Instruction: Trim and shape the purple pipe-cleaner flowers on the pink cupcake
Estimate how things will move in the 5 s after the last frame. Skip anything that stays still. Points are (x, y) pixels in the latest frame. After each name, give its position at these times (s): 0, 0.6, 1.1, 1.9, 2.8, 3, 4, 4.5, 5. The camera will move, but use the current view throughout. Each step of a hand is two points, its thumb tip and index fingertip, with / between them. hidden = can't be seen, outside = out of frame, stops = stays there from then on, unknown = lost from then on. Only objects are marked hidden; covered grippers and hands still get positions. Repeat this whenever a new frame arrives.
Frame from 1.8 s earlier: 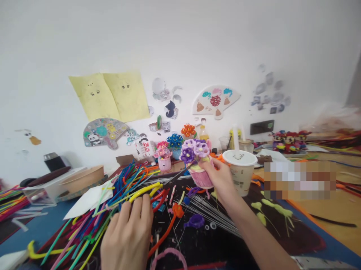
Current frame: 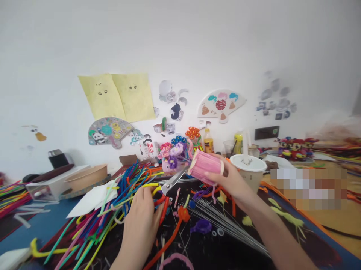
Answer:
red and yellow scissors: (162, 191) (161, 193) (168, 204) (169, 207) stops
pink cupcake with purple flowers: (197, 163) (205, 167) (198, 159) (200, 164) stops
left hand: (158, 199)/(156, 193) (157, 200)/(147, 192) (170, 213)/(170, 210) (171, 218)/(170, 222) (169, 217)/(168, 227) (167, 217)/(166, 224) (165, 217)/(159, 230) (171, 212)/(167, 218) (172, 217)/(169, 222)
right hand: (205, 173)/(206, 157) (206, 168)/(213, 161) (209, 171)/(201, 157) (214, 180)/(208, 156) (210, 182)/(208, 162) (210, 181)/(207, 160) (208, 178)/(204, 161) (209, 181)/(211, 164) (211, 180)/(213, 164)

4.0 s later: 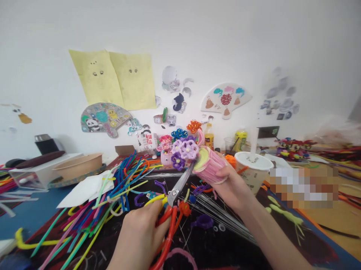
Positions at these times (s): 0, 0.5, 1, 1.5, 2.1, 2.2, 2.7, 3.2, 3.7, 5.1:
red and yellow scissors: (170, 201) (171, 200) (172, 201) (175, 209) (178, 209) (178, 208) (179, 210) (176, 205) stops
pink cupcake with purple flowers: (202, 159) (204, 159) (205, 160) (204, 162) (201, 159) (201, 158) (201, 157) (203, 165) (204, 163) (212, 161)
left hand: (167, 212)/(160, 225) (173, 207)/(168, 213) (175, 212)/(170, 217) (179, 215)/(171, 228) (184, 217)/(165, 240) (189, 218)/(167, 244) (190, 213)/(186, 250) (178, 218)/(174, 213) (180, 216)/(173, 218) (176, 219)/(171, 203)
right hand: (215, 174)/(211, 156) (217, 178)/(218, 159) (219, 177)/(221, 159) (219, 179)/(219, 160) (214, 180)/(217, 159) (214, 181)/(216, 159) (214, 178)/(217, 157) (208, 165)/(209, 160) (207, 168)/(213, 157) (215, 158)/(215, 156)

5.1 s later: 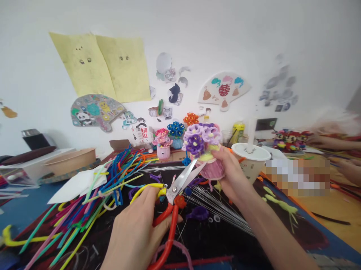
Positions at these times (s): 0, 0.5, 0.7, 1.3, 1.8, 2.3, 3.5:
red and yellow scissors: (169, 197) (159, 198) (157, 197) (156, 196) (158, 197) (148, 190) (143, 191)
pink cupcake with purple flowers: (206, 152) (208, 152) (205, 156) (198, 168) (213, 221) stops
left hand: (169, 212)/(164, 197) (151, 209)/(150, 198) (146, 205)/(145, 192) (142, 204)/(142, 189) (146, 202)/(145, 189) (137, 199)/(135, 189) (135, 197)/(136, 195)
right hand: (210, 150)/(211, 147) (209, 149)/(220, 147) (207, 153)/(216, 151) (210, 157)/(213, 155) (194, 167)/(194, 167) (192, 166)/(195, 169) (239, 227)/(206, 195)

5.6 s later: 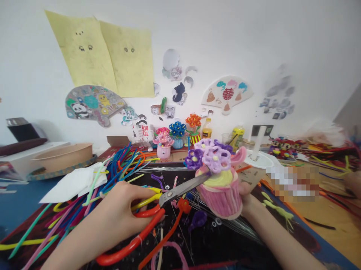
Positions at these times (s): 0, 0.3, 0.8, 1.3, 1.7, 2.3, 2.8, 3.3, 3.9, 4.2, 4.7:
red and yellow scissors: (161, 200) (161, 203) (168, 202) (171, 194) (168, 198) (177, 201) (175, 199) (175, 200) (169, 194) stops
pink cupcake with purple flowers: hidden (218, 180) (220, 174) (221, 169) (221, 172) (226, 171) (221, 172) (220, 171) (218, 171) (218, 169) (218, 168)
left hand: (154, 213)/(154, 221) (154, 216)/(148, 230) (159, 214)/(145, 221) (172, 205)/(159, 212) (170, 212)/(156, 219) (175, 207)/(157, 222) (175, 215)/(164, 219) (179, 209)/(159, 223) (173, 207)/(164, 210) (172, 206)/(161, 208) (174, 208)/(156, 212)

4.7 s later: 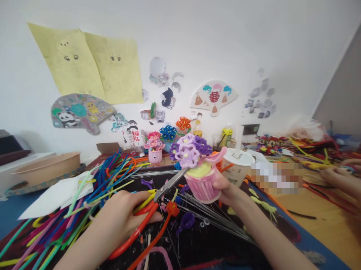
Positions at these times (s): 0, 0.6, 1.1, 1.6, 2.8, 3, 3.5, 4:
red and yellow scissors: (155, 199) (159, 199) (161, 202) (151, 191) (149, 189) (149, 188) (148, 186) (136, 180)
pink cupcake with purple flowers: (199, 169) (202, 167) (204, 169) (205, 164) (199, 171) (208, 171) (201, 161) (177, 158)
left hand: (160, 212)/(142, 218) (159, 207)/(143, 221) (160, 209)/(147, 226) (150, 205)/(148, 192) (148, 194)/(144, 194) (149, 194)/(145, 193) (146, 194)/(143, 192) (134, 189)/(131, 195)
right hand: (210, 187)/(194, 167) (213, 183)/(193, 165) (219, 179)/(194, 165) (216, 180)/(197, 166) (209, 187)/(187, 169) (228, 180)/(197, 165) (198, 165)/(188, 168) (186, 165)/(173, 169)

